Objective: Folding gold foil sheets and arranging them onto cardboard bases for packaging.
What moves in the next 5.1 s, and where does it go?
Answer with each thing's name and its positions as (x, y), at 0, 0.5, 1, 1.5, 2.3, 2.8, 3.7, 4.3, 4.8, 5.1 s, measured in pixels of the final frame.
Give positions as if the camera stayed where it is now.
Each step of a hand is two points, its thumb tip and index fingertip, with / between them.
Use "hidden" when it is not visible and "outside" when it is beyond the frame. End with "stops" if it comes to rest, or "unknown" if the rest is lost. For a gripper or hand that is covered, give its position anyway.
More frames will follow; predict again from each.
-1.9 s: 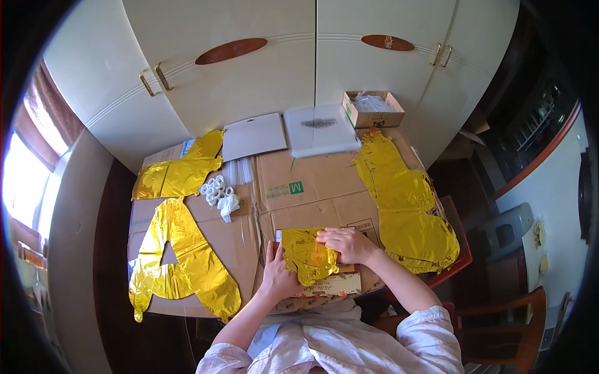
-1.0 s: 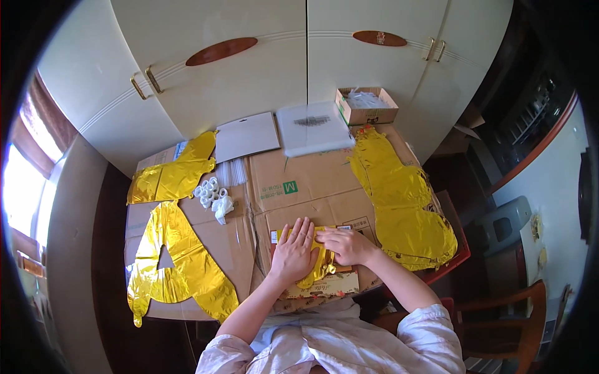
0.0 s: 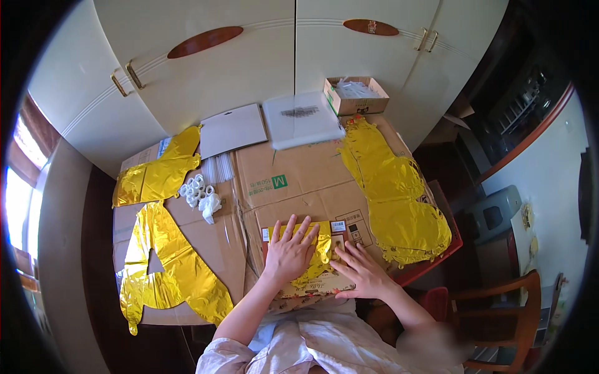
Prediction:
left hand: (314, 246)/(315, 224) (320, 253)/(325, 231) (319, 253)/(320, 238) (319, 254)/(306, 224) (270, 247)/(266, 222) (311, 248)/(304, 219) (321, 257)/(318, 225) (303, 267)/(278, 232) (319, 246)/(321, 217) (320, 249)/(323, 219)
right hand: (337, 297)/(332, 261) (336, 294)/(335, 255) (314, 245)/(319, 225) (321, 242)/(326, 224) (321, 243)/(326, 223) (322, 244)/(327, 223) (327, 244)/(325, 222) (326, 243)/(325, 223) (325, 245)/(327, 223) (331, 292)/(327, 268)

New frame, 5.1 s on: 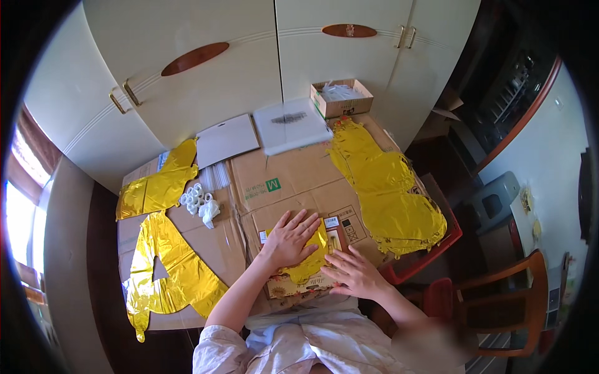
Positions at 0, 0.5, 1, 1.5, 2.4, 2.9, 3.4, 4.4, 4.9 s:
printed FALL backing card: (304, 261) (305, 262) (319, 262) (400, 212) (374, 209) stops
left hand: (317, 246)/(317, 218) (322, 257)/(330, 232) (321, 243)/(323, 219) (317, 242)/(323, 220) (307, 238)/(312, 209) (306, 293)/(294, 267) (308, 295)/(294, 267) (278, 251)/(274, 230) (278, 251)/(274, 230)
right hand: (331, 287)/(324, 264) (335, 291)/(331, 274) (352, 281)/(347, 278) (433, 239)/(429, 236) (313, 247)/(309, 231) (305, 249)/(300, 233) (290, 255)/(280, 233) (296, 254)/(295, 228) (302, 250)/(310, 221)

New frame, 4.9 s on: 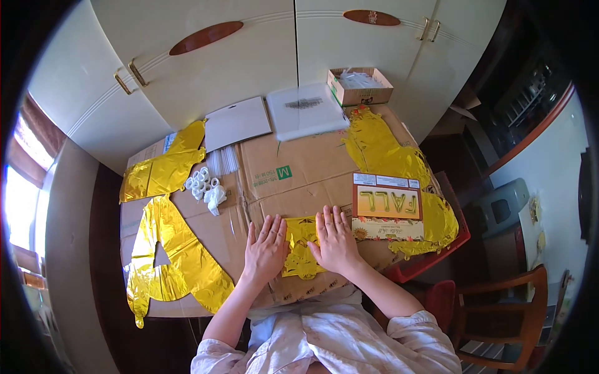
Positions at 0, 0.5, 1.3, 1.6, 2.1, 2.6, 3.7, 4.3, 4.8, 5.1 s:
left hand: (285, 243)/(282, 220) (322, 246)/(305, 216) (321, 246)/(311, 217) (322, 246)/(318, 221) (313, 244)/(317, 220) (309, 242)/(313, 219) (306, 234)/(312, 218) (304, 238)/(310, 217) (304, 231)/(310, 217) (305, 233)/(309, 218)
right hand: (310, 243)/(320, 213) (313, 241)/(322, 213) (327, 247)/(329, 225) (327, 246)/(330, 223) (323, 239)/(325, 215) (317, 285)/(316, 262) (317, 249)/(319, 244) (300, 270)/(305, 254) (295, 276)/(299, 254) (287, 275)/(294, 250)

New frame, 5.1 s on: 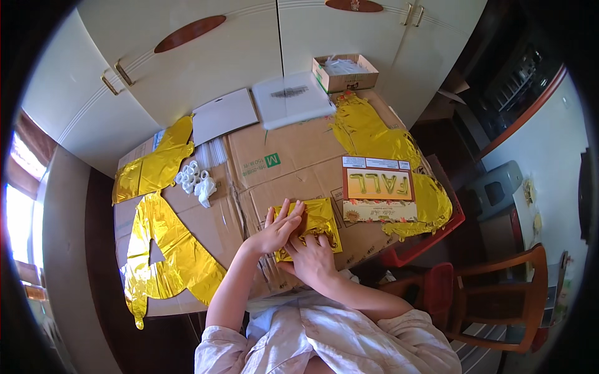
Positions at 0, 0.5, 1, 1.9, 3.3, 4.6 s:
folded gold foil balloon: (306, 229) (306, 230) (307, 230) (304, 232) (291, 246) (291, 238)
printed FALL backing card: (378, 189) (378, 189) (378, 189) (378, 189) (378, 189) (306, 233)
left hand: (297, 219)/(300, 204) (303, 228)/(308, 211) (312, 246)/(311, 221) (314, 267)/(304, 225) (266, 244)/(269, 240) (270, 247)/(272, 238)
right hand: (281, 263)/(288, 238) (297, 274)/(311, 243) (319, 222)/(319, 201) (310, 245)/(322, 200) (349, 246)/(359, 205) (320, 229)/(323, 216)

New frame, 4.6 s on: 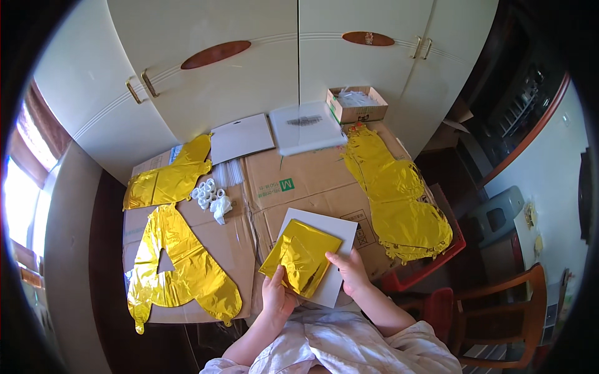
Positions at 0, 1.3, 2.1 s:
folded gold foil balloon: (300, 258) (305, 263) (266, 269)
printed FALL backing card: (314, 255) (308, 262) (272, 266)
left hand: (279, 266)/(282, 258) (274, 268)/(285, 264) (251, 287)/(253, 274)
right hand: (328, 251)/(332, 240) (327, 250)/(324, 234) (316, 160)/(310, 144)

